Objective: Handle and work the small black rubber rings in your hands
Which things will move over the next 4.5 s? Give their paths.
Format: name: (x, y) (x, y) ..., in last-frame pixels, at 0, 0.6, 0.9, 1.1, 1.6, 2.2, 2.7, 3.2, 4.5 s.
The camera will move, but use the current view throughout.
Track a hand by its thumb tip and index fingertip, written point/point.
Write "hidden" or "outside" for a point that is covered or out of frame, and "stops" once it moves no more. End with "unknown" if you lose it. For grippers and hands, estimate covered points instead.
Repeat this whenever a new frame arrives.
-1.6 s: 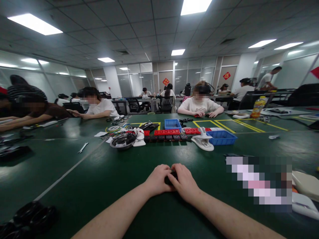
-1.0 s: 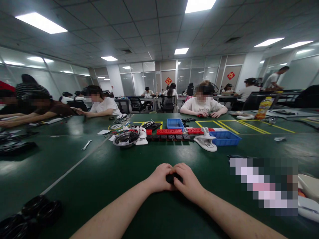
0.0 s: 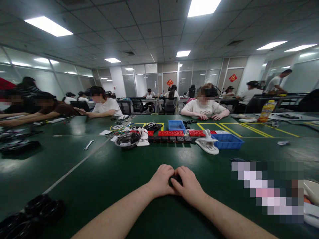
small black ring, upper half: (176, 179) (175, 179) (169, 180) (169, 180) (178, 176) (176, 178) (171, 181) (178, 178) (178, 180)
left hand: (181, 193)/(176, 179) (175, 191)/(177, 182) (174, 193)/(176, 186) (175, 194)/(177, 186) (179, 197)/(178, 172) (178, 189)/(175, 179) (177, 193)/(178, 187) (183, 199)/(178, 179) (177, 200)/(179, 177)
right hand: (174, 178)/(176, 179) (174, 182)/(174, 179) (177, 186)/(170, 191) (177, 186)/(172, 192) (176, 177)/(177, 173) (176, 178)/(174, 177) (180, 189)/(174, 194) (174, 175)/(178, 176) (179, 185)/(173, 182)

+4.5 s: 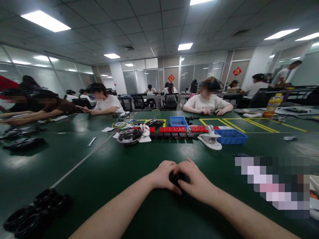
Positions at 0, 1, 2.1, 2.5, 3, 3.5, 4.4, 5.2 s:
small black ring, upper half: (181, 176) (179, 176) (182, 177) (180, 175) (173, 176) (180, 176) (173, 177) (181, 175)
left hand: (180, 195)/(182, 173) (181, 190)/(181, 179) (186, 192)/(180, 173) (182, 188)/(179, 176) (178, 187)/(181, 180) (185, 194)/(180, 174) (178, 190)/(182, 180) (183, 188)/(180, 177)
right hand: (181, 180)/(176, 177) (181, 181)/(177, 178) (176, 176)/(180, 169) (178, 177)/(178, 174) (182, 189)/(174, 194) (177, 176)/(179, 174) (183, 189)/(177, 196) (178, 177)/(180, 175)

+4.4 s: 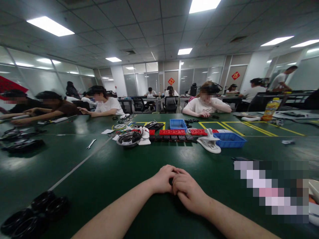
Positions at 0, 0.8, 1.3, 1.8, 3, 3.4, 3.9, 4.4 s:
small black ring, lower half: (171, 182) (177, 181) (171, 182) (176, 183) (175, 173) (173, 172) (171, 169) (174, 168)
small black ring, upper half: (172, 180) (180, 178) (173, 180) (180, 180) (185, 169) (186, 171) stops
left hand: (177, 193)/(181, 183) (182, 191)/(179, 180) (177, 193)/(178, 185) (181, 196)/(185, 175) (182, 182)/(178, 167) (178, 178)/(177, 171) (176, 173)/(174, 166) (175, 175)/(175, 167)
right hand: (182, 192)/(176, 199) (176, 180)/(178, 178) (180, 189)/(176, 191) (180, 183)/(175, 173) (184, 171)/(185, 171) (185, 176)/(181, 167) (181, 176)/(181, 165) (182, 171)/(182, 164)

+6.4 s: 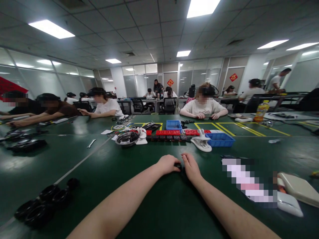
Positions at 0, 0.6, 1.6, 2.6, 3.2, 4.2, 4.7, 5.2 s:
small black ring, upper half: (178, 167) (180, 170) (111, 167) (71, 172) (69, 178) (72, 181) stops
larger black rubber ring: (38, 216) (38, 216) (38, 216) (38, 216) (38, 216) (35, 214) (110, 194) (170, 178)
left hand: (180, 171)/(181, 164) (186, 177)/(180, 168) (110, 173)/(113, 169) (78, 172)/(76, 168) (73, 181)/(76, 174) (44, 212)/(43, 209) unknown
right hand: (184, 155)/(181, 156) (183, 156)/(180, 159) (182, 156)/(179, 160) (182, 156)/(179, 161) (182, 156)/(179, 162) (181, 157)/(178, 162) (179, 158)/(177, 164) (165, 175)/(165, 172)

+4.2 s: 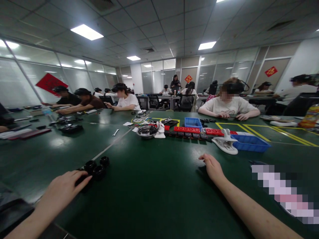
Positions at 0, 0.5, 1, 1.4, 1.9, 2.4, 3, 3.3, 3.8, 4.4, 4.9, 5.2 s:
larger black rubber ring: (82, 179) (136, 176) (192, 173) (187, 174) (184, 174) (182, 175) (189, 172) (188, 172) (183, 175) (189, 171) (187, 172) (182, 174)
right hand: (204, 154)/(200, 160) (202, 156)/(198, 161) (188, 168)/(188, 166) (183, 172)/(183, 165) (188, 178)/(183, 173) (191, 181)/(189, 189) (184, 172)/(188, 166) (189, 173)/(186, 168) (188, 181)/(185, 186) (186, 171)/(189, 166) (192, 175)/(184, 168) (193, 180)/(188, 186)

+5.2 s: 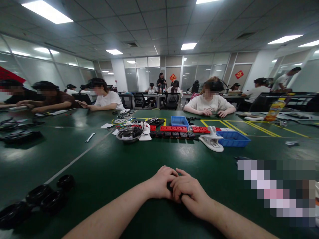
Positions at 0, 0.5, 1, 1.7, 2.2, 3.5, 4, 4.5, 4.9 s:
larger black rubber ring: (171, 187) (179, 186) (180, 182) (170, 187) (179, 183) (172, 189) (178, 183) (178, 184) (171, 186)
left hand: (178, 200)/(181, 189) (183, 204)/(184, 176) (184, 198)/(180, 182) (175, 201)/(180, 188) (187, 204)/(180, 179) (177, 206)/(183, 186) (183, 198)/(180, 179) (178, 197)/(180, 182) (176, 200)/(181, 181)
right hand: (185, 195)/(179, 206) (176, 188)/(174, 176) (174, 181)/(180, 181) (183, 198)/(173, 198) (174, 182)/(178, 179) (184, 196)/(176, 203) (175, 186)/(177, 178) (180, 187)/(173, 181) (184, 197)/(178, 206)

